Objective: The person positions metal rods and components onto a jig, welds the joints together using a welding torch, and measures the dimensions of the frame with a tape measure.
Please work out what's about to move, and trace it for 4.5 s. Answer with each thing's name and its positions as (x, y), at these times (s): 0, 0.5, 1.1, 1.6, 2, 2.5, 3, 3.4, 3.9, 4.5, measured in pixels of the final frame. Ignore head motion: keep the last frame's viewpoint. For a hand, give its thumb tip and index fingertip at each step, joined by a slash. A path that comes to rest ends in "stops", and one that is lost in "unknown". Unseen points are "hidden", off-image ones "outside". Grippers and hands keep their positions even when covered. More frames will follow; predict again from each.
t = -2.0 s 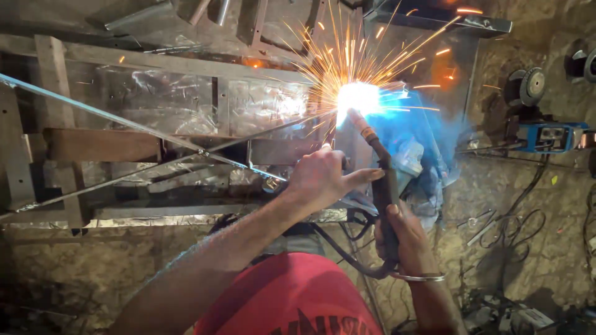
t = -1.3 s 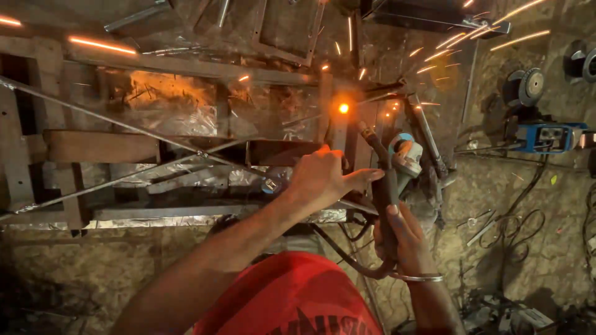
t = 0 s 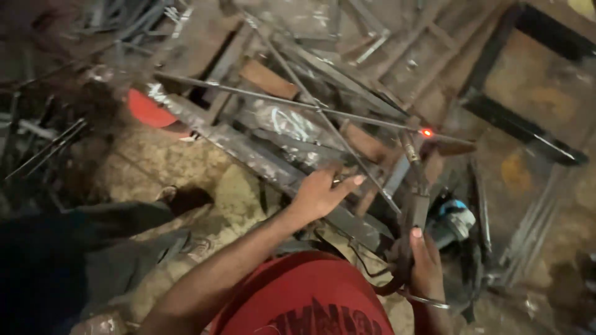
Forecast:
welding torch: (417, 200) (358, 160) (405, 202) (407, 243) (335, 152) (311, 152) (272, 130) (270, 124) stops
left hand: (360, 181)/(344, 166) (288, 129)/(282, 132) (282, 143)/(281, 137) (282, 154)/(280, 151) (283, 157)/(278, 154) (273, 112)/(257, 83) (275, 114)/(257, 71) (272, 113)/(253, 73) (271, 109)/(270, 82) (272, 111)/(250, 75)
right hand: (420, 230)/(403, 233) (363, 183)/(353, 194) (407, 238)/(400, 243) (410, 269)/(397, 271) (337, 182)/(332, 181) (300, 175)/(302, 171) (254, 150)/(268, 147) (250, 140)/(266, 137) (248, 135)/(263, 133) (246, 134)/(261, 133)

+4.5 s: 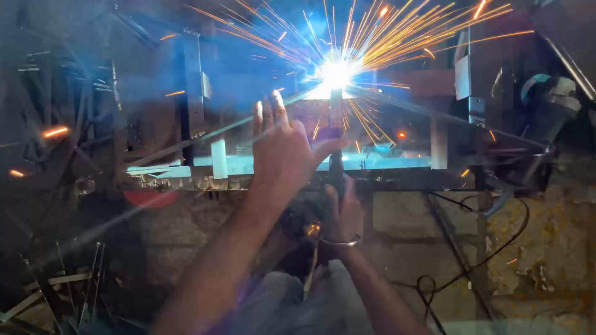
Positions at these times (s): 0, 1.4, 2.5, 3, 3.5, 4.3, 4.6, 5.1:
left hand: (343, 144)/(292, 127) (338, 146)/(296, 129) (337, 147)/(306, 114) (337, 146)/(288, 125) (338, 145)/(289, 125) (335, 142)/(288, 114) (333, 142)/(291, 121) (339, 142)/(297, 103)
right hand: (327, 187)/(336, 174) (325, 185)/(331, 176) (324, 185)/(329, 174) (324, 184)/(328, 174) (325, 183)/(329, 174) (324, 185)/(332, 171) (315, 191)/(320, 179) (316, 191)/(323, 173)

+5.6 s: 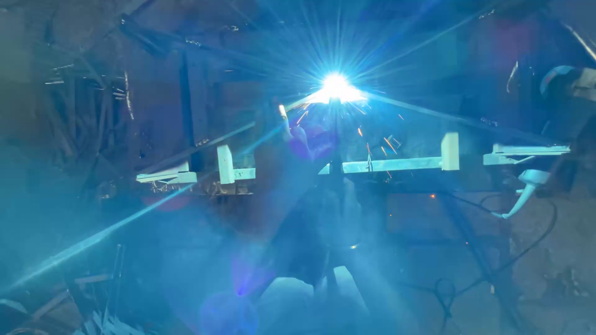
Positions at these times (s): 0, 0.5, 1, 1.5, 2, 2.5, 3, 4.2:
left hand: (337, 143)/(300, 119) (333, 146)/(299, 131) (326, 145)/(295, 129) (338, 149)/(291, 129) (338, 147)/(293, 133) (336, 149)/(293, 133) (339, 151)/(290, 134) (339, 156)/(289, 137)

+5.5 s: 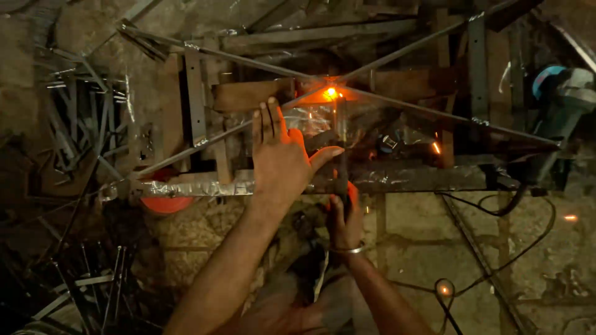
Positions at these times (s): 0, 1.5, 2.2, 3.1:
welding torch: (340, 169) (445, 21) (449, 40) (447, 39)
left hand: (338, 152)/(288, 139) (348, 143)/(321, 134) (351, 148)/(328, 143) (353, 155)/(328, 146)
right hand: (335, 194)/(338, 179) outside/(496, 6) (455, 15)/(474, 24) (449, 30)/(474, 42)

